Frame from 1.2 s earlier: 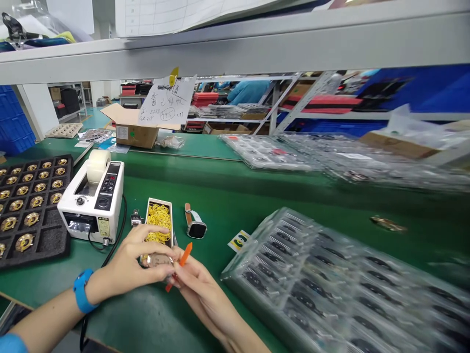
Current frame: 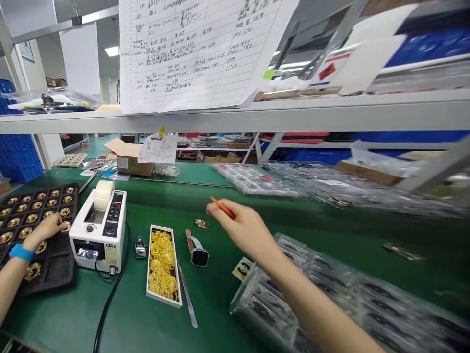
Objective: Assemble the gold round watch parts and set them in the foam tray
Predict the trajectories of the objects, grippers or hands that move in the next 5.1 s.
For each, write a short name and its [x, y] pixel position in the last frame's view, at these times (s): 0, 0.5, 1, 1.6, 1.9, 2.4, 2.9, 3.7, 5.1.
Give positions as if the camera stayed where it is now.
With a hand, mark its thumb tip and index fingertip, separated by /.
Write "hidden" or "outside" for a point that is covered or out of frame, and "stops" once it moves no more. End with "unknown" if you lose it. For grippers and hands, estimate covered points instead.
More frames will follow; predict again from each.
orange plastic pry stick: [223, 208] [219, 273] [198, 298] [205, 298] [193, 307] [225, 300] [182, 301] [187, 281] outside
gold round watch case: [65, 226] [146, 253] [155, 259] [160, 270] [160, 270] [154, 276] [161, 280] [145, 259] [148, 264]
left hand: [66, 223]/[62, 223] [148, 245]/[146, 241] [154, 256]/[156, 245] [163, 267]/[162, 252] [165, 269]/[164, 255] [166, 277]/[159, 268] [169, 292]/[170, 269] [155, 269]/[147, 247] [152, 269]/[146, 250]
right hand: [205, 205]/[210, 219] [212, 258]/[188, 264] [180, 287]/[165, 284] [188, 285]/[176, 278] [179, 292]/[166, 279] [210, 286]/[189, 271] [174, 283]/[168, 280] [184, 283]/[185, 289] outside

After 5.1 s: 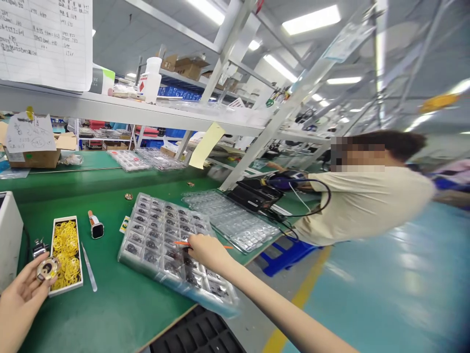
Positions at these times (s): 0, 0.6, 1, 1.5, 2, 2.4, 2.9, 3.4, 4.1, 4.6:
orange plastic pry stick: [203, 245] [190, 247] [91, 262] [92, 255] [90, 261] [88, 262] [83, 266] [82, 261] [78, 284] [87, 278]
gold round watch case: [48, 270] [53, 272] [58, 275] [59, 270] [66, 273] [66, 273] [64, 270] [63, 277] [56, 270] [62, 281]
black round watch part: hidden hidden [70, 268] [72, 262] [68, 271] [66, 274] hidden hidden [57, 268] hidden
left hand: [49, 273]/[46, 254] [55, 277]/[55, 257] [69, 283]/[70, 280] [65, 277]/[66, 255] [70, 280]/[72, 257] [72, 282]/[72, 261] [67, 268]/[69, 264] [68, 270]/[68, 266] [60, 271]/[63, 272] [69, 273]/[66, 271]
right hand: [184, 248]/[189, 245] [186, 248]/[176, 237] [73, 265]/[72, 256] [72, 261]/[76, 272] [70, 267]/[71, 277] [70, 267]/[72, 278] [69, 269]/[70, 277] [67, 268]/[72, 275] [66, 272]/[67, 267] [71, 271]/[66, 272]

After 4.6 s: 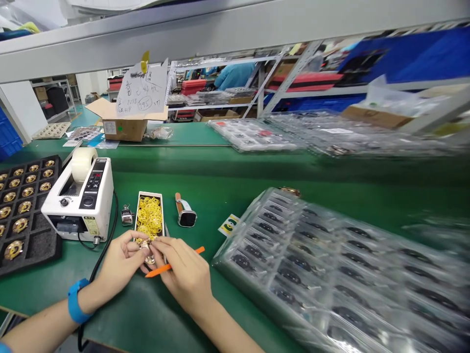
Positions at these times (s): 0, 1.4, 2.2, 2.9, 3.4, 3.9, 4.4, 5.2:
orange plastic pry stick: [175, 263] [172, 264] [174, 265] [172, 264] [169, 275] [170, 274] [178, 256] [181, 265]
gold round watch case: [146, 251] [143, 252] [142, 253] [139, 250] [139, 259] [139, 251] [137, 243] [149, 243]
black round watch part: hidden hidden hidden hidden hidden [141, 248] [141, 240] [150, 239]
left hand: [156, 248]/[150, 243] [147, 252]/[154, 245] [146, 253]/[154, 244] [149, 251]/[148, 246] [150, 259]/[143, 255] [152, 252]/[145, 257] [141, 241]/[142, 248] [65, 225]/[68, 232]
right hand: [157, 247]/[150, 244] [155, 251]/[149, 250] [153, 253]/[149, 250] [153, 251]/[149, 251] [153, 256]/[148, 264] [151, 256]/[155, 271] [153, 239]/[160, 263] [157, 250]/[156, 256]

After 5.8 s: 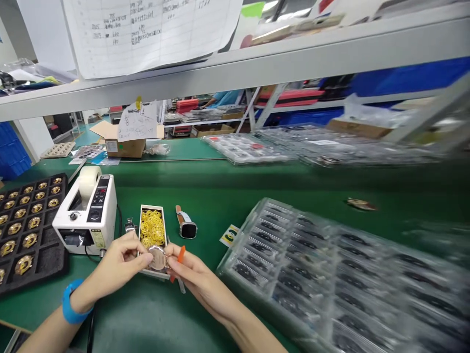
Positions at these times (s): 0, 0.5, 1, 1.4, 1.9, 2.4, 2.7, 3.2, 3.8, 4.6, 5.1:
orange plastic pry stick: [178, 261] [176, 263] [175, 260] [172, 267] [199, 237] [194, 195] [177, 211] [197, 239] [177, 259] [180, 269] [198, 269]
gold round watch case: [157, 258] [159, 262] [156, 261] [154, 266] [191, 232] [222, 206] [236, 195] stops
gold round watch case: hidden [54, 204] [54, 204] [54, 204] [54, 204] [52, 206] [55, 205] [104, 214] [142, 240] [147, 247] [143, 252]
piece of clear tape: [156, 257] [155, 260] [153, 259] [151, 267] [184, 234] hidden hidden hidden hidden hidden hidden
left hand: [153, 253]/[148, 267] [153, 257]/[150, 270] [146, 254]/[138, 266] [162, 272]/[169, 262] [129, 287]/[142, 269] [48, 210]/[52, 211] [56, 206]/[54, 209] [101, 210]/[97, 212] [141, 241]/[144, 227] [149, 248]/[150, 233] [151, 258]/[150, 241]
right hand: [167, 254]/[167, 266] [165, 257]/[166, 269] [161, 255]/[165, 270] [162, 263]/[161, 272] [179, 220]/[179, 233] [177, 194]/[180, 191] [164, 209]/[161, 212] [198, 220]/[183, 238] [165, 256]/[154, 257] [165, 259]/[151, 252] [181, 255]/[166, 250]

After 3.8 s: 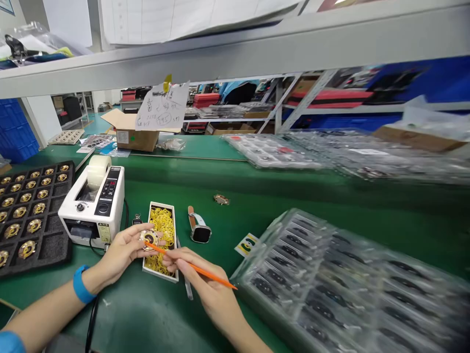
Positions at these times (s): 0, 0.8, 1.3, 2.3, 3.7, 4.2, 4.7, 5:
orange plastic pry stick: [191, 266] [194, 276] [217, 280] [174, 282] outside outside [204, 234] [207, 244]
gold round watch case: [150, 238] [156, 247] [150, 251] [152, 256] [141, 239] [138, 235] [148, 241] [156, 245]
black round watch part: hidden hidden hidden hidden hidden hidden [182, 228] [172, 242]
left hand: [150, 240]/[154, 226] [159, 249]/[160, 233] [159, 259]/[158, 240] [158, 266]/[165, 250] [149, 241]/[144, 228] [141, 235]/[140, 224] unknown
right hand: [178, 260]/[164, 259] [176, 263]/[162, 254] [196, 261]/[179, 254] [165, 263]/[160, 264] outside [449, 307]/[447, 298] [192, 228]/[186, 232] [177, 239]/[176, 246]

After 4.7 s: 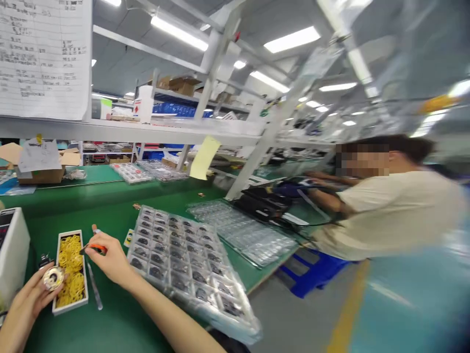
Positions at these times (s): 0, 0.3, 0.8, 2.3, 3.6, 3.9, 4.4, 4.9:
orange plastic pry stick: [98, 248] [101, 255] [93, 269] [92, 290] [88, 292] [88, 297] [86, 303] [86, 293]
gold round watch case: [59, 280] [64, 280] [69, 282] [62, 284] [58, 300] [61, 297] [59, 304] [61, 290]
black round watch part: [83, 251] [77, 268] [70, 279] [66, 282] hidden [64, 292] [63, 289] [63, 287]
right hand: [90, 247]/[86, 253] [80, 263]/[82, 270] [73, 276]/[76, 283] [72, 285]/[68, 284] [69, 291]/[64, 291] [74, 282]/[72, 285] [70, 293]/[71, 304] [75, 278]/[82, 295]

